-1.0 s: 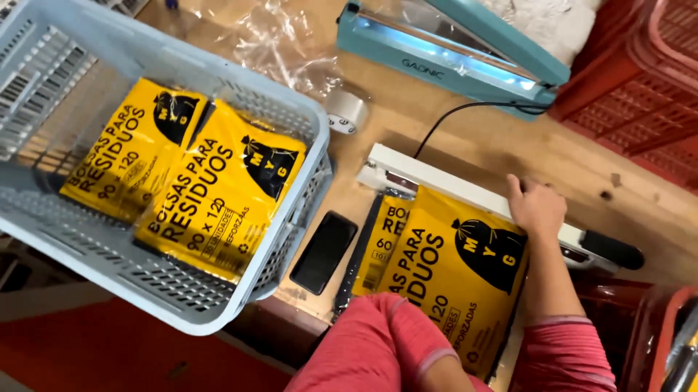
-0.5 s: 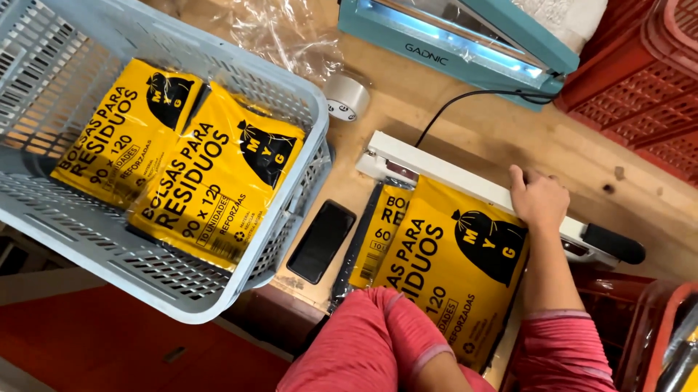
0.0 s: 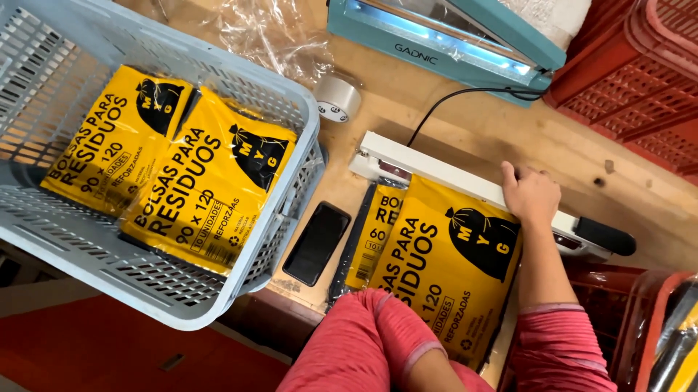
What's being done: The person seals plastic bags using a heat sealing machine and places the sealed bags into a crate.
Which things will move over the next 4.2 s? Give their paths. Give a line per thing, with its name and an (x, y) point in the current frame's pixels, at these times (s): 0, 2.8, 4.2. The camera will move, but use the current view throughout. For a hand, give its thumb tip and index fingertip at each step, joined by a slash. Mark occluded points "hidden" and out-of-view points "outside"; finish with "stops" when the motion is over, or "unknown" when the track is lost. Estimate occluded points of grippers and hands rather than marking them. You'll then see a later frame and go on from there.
white heat sealer with black handle: (482, 197) (635, 284) (635, 284)
yellow pack of garbage bags: hidden outside (470, 346)
right hand: (506, 166)/(512, 177) outside (630, 310)/(608, 320)

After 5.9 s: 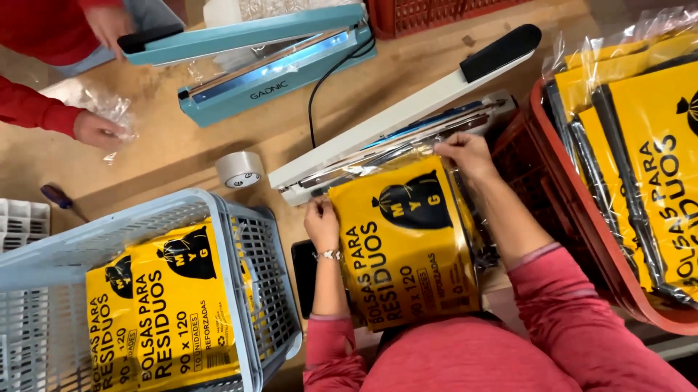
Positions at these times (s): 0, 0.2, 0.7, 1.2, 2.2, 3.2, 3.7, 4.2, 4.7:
white heat sealer with black handle: (399, 120) (399, 120) (399, 120) (399, 120) (377, 145) (380, 134) (382, 132) (386, 128) (384, 140)
left hand: (327, 201)/(329, 202) (322, 196)/(323, 198) (327, 193)/(329, 195) (327, 187)/(328, 192) (320, 188)/(323, 194) (352, 221)/(342, 222) (353, 222)/(343, 220) (355, 223)/(339, 216) (352, 223)/(337, 222)
right hand: (434, 148)/(441, 150) (426, 151)/(433, 151) (438, 143)/(440, 146) (431, 132)/(441, 129) (378, 115)/(396, 119) (372, 121)/(394, 125) (371, 118)/(394, 122) (373, 112)/(395, 113) (372, 117)/(394, 122)

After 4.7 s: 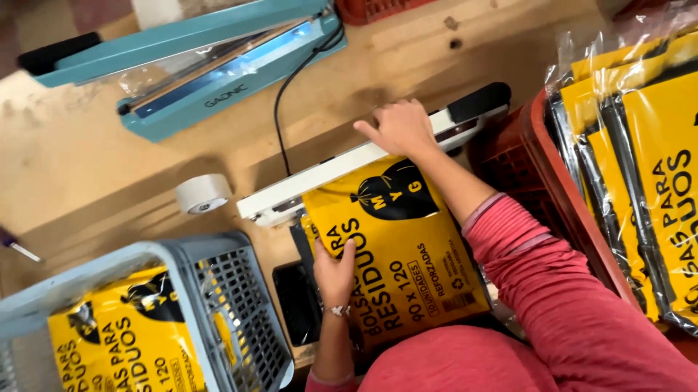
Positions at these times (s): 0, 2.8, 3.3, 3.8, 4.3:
white heat sealer with black handle: (373, 155) (395, 136) stops
yellow pack of garbage bags: (395, 253) hidden hidden (179, 351) (179, 351)
yellow pack of garbage bags: (667, 196) (640, 161) outside outside (404, 350)
left hand: (343, 239)/(326, 237) (409, 301)/(402, 271) (499, 315)/(515, 296) (368, 288)/(353, 266) (269, 310)/(283, 308)
right hand: (357, 125)/(381, 126) (681, 82)/(670, 88) outside outside (470, 176)/(495, 198)

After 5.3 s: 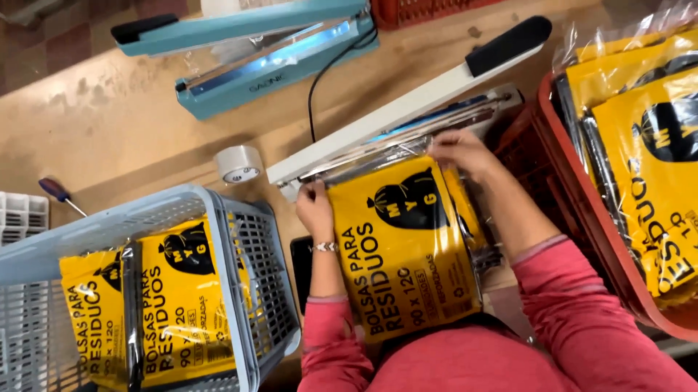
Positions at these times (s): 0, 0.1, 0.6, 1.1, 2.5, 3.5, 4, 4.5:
white heat sealer with black handle: (401, 114) (401, 114) (401, 114) (401, 114) (401, 114) (383, 150) stops
yellow pack of garbage bags: (401, 248) (402, 245) (409, 248) (405, 244) (407, 235) (401, 240) (401, 234) (400, 232)
left hand: (319, 184)/(320, 188) (315, 184)/(319, 186) (344, 190)/(326, 180) (334, 200)/(311, 197) (323, 190)/(331, 186) (324, 190)/(321, 193) (351, 201)/(334, 206) (351, 201)/(334, 205)
right hand: (427, 150)/(431, 149) (431, 142)/(433, 143) (421, 142)/(423, 138) (431, 145)/(433, 143) (431, 132)/(426, 130) (377, 121)/(397, 125) (374, 126)/(399, 129) (370, 133)/(396, 130)

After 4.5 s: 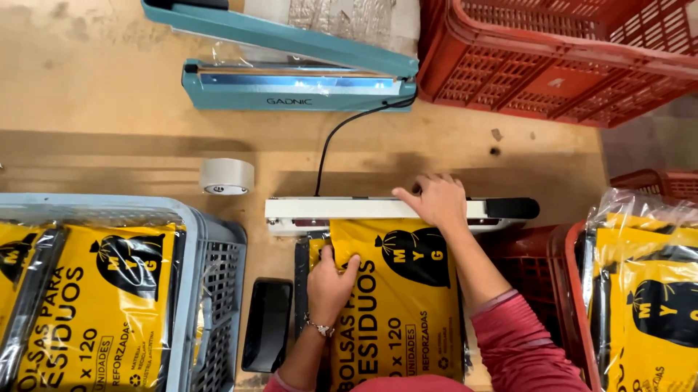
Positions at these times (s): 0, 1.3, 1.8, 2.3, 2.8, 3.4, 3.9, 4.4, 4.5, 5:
white heat sealer with black handle: (397, 209) (402, 207) (418, 222) (564, 364) stops
yellow pack of garbage bags: (395, 303) (394, 310) (402, 320) outside (184, 377) outside hidden hidden hidden hidden
yellow pack of garbage bags: (660, 332) (660, 332) (660, 332) (660, 332) (660, 332) (660, 332) (631, 313) (652, 336) outside outside
left hand: (355, 254)/(331, 248) (353, 283)/(331, 271) (349, 289)/(339, 279) outside outside outside unknown
right hand: (395, 191)/(418, 193) (396, 184)/(417, 189) (413, 171)/(417, 178) (421, 319)/(433, 306) outside (369, 338)/(410, 319) (689, 267)/outside outside outside outside

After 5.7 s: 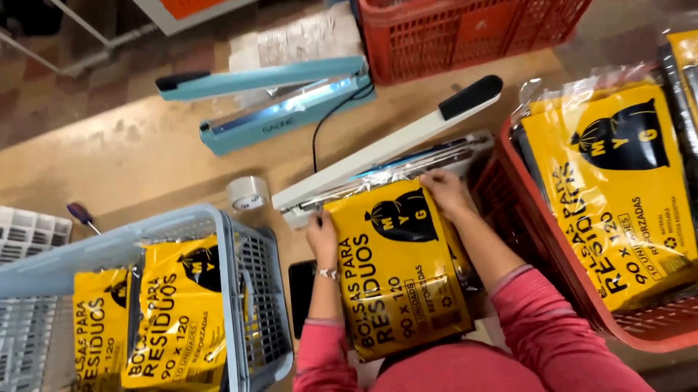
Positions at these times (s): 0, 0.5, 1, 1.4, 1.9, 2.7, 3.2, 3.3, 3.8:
white heat sealer with black handle: (384, 150) (384, 150) (384, 150) (384, 150) (385, 176) (383, 189) stops
left hand: (326, 212)/(327, 214) (323, 209)/(330, 214) (324, 206)/(332, 214) (323, 206)/(331, 213) (322, 211)/(329, 217) (341, 235)/(341, 250) (348, 238)/(335, 243) (349, 238)/(333, 243) (352, 235)/(330, 241)
right hand: (422, 177)/(423, 179) (425, 172)/(433, 170) (424, 174)/(421, 169) (414, 171)/(416, 170) (369, 153)/(387, 155) (375, 161)/(389, 163) (372, 164)/(392, 165) stops

